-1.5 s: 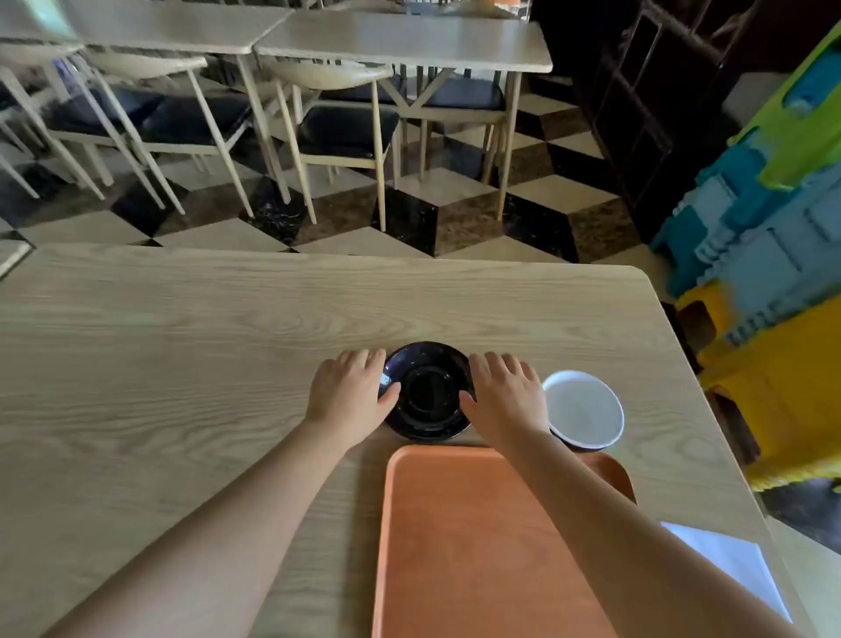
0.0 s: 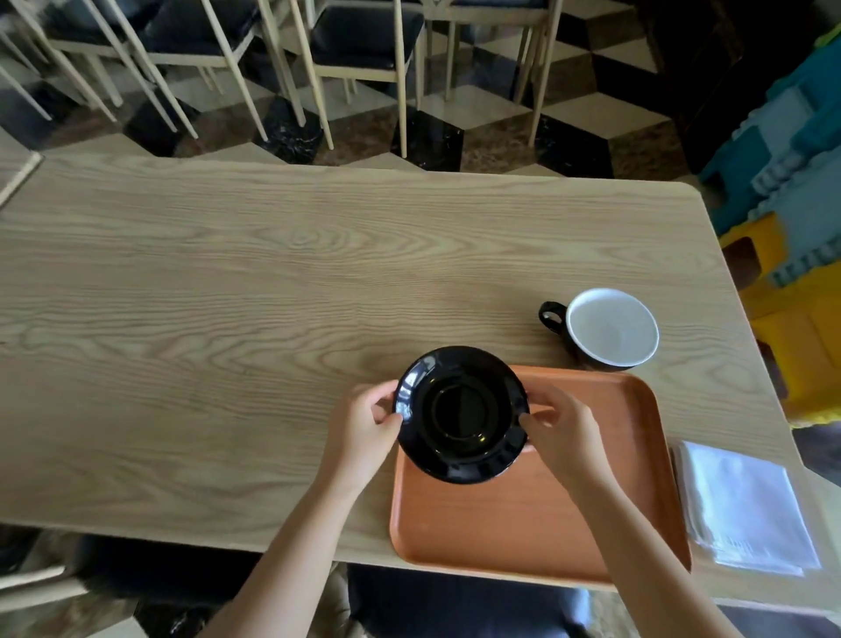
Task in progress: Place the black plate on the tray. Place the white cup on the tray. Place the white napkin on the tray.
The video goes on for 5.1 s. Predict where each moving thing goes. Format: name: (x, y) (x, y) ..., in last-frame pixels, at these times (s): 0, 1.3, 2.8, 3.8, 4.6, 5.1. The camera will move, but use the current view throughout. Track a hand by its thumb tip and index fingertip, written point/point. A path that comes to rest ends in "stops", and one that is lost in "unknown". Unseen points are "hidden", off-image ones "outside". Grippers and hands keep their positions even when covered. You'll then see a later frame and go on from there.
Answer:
white cup with black handle: (611, 330) (611, 330) (622, 409) (630, 397) stops
folded white napkin: (746, 506) (746, 506) (746, 506) (746, 506) (779, 521) (736, 542)
left hand: (398, 415)/(421, 381) (475, 378)/(468, 335) (590, 458)/(574, 414) (656, 492)/(650, 427) (745, 577)/(728, 517) (655, 539)/(619, 469)
right hand: (522, 418)/(506, 387) (589, 391)/(592, 362) (657, 476)/(658, 416) (704, 462)/(714, 422) (803, 504)/(794, 517) (759, 543)/(778, 482)

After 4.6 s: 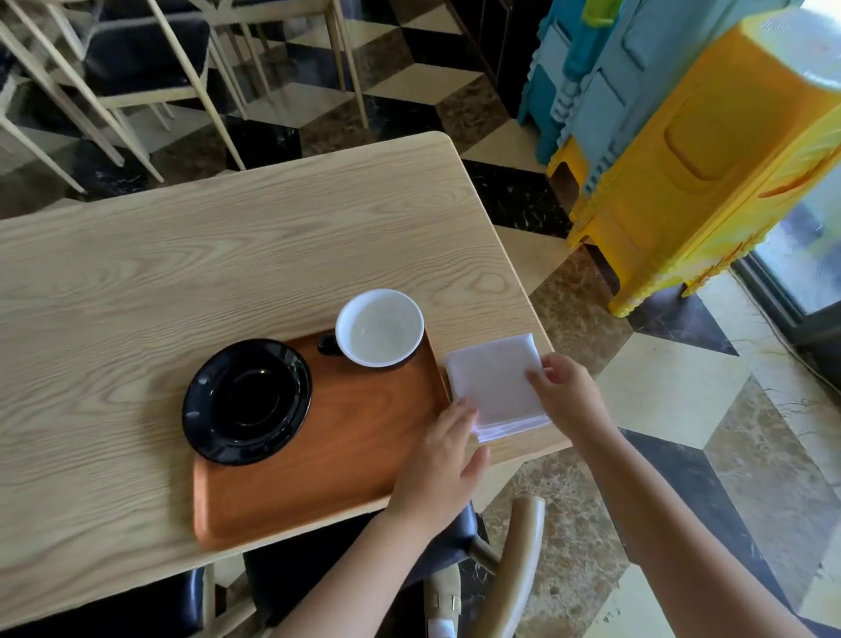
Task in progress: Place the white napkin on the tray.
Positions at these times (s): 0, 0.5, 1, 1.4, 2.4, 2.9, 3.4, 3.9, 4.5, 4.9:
black plate: (247, 401) (247, 401) (247, 401) (247, 401) (250, 400) (258, 427) (263, 432) stops
white cup with black handle: (380, 329) (380, 329) (380, 329) (380, 329) (380, 329) (380, 329) (380, 329) (380, 329) (368, 338) (357, 345)
folded white napkin: (498, 387) (433, 416) (398, 435) (395, 436) (381, 436) stops
left hand: (488, 440)/(478, 398) (407, 440)/(373, 393) (382, 472)/(370, 425) (384, 479)/(388, 440) (241, 472)/(230, 457) (253, 501)/(240, 487) (255, 507)/(239, 492) (323, 331)/(310, 314) (328, 341)/(324, 328) (315, 349)/(313, 335)
right hand: (530, 366)/(527, 379) (483, 409)/(483, 357) (435, 454)/(423, 406) (431, 454)/(421, 420) (312, 443)/(307, 430) (322, 462)/(308, 451) (322, 469)/(313, 459) (403, 327)/(405, 289) (408, 334)/(394, 302) (397, 341)/(383, 311)

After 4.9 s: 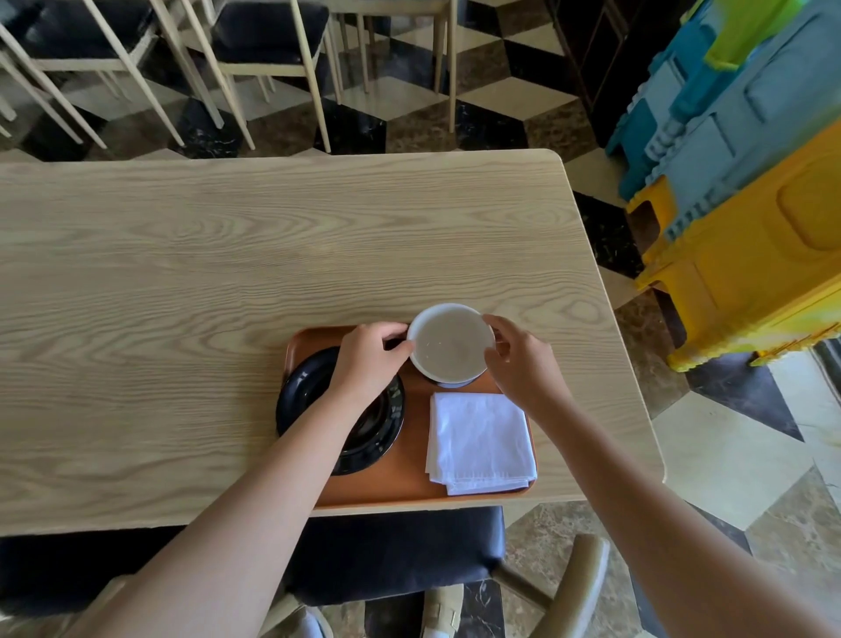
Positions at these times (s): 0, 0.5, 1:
left hand: (411, 340)/(408, 325) (476, 467)/(483, 424) (462, 480)/(452, 431)
right hand: (491, 349)/(481, 317) (498, 451)/(499, 406) (489, 461)/(490, 426)

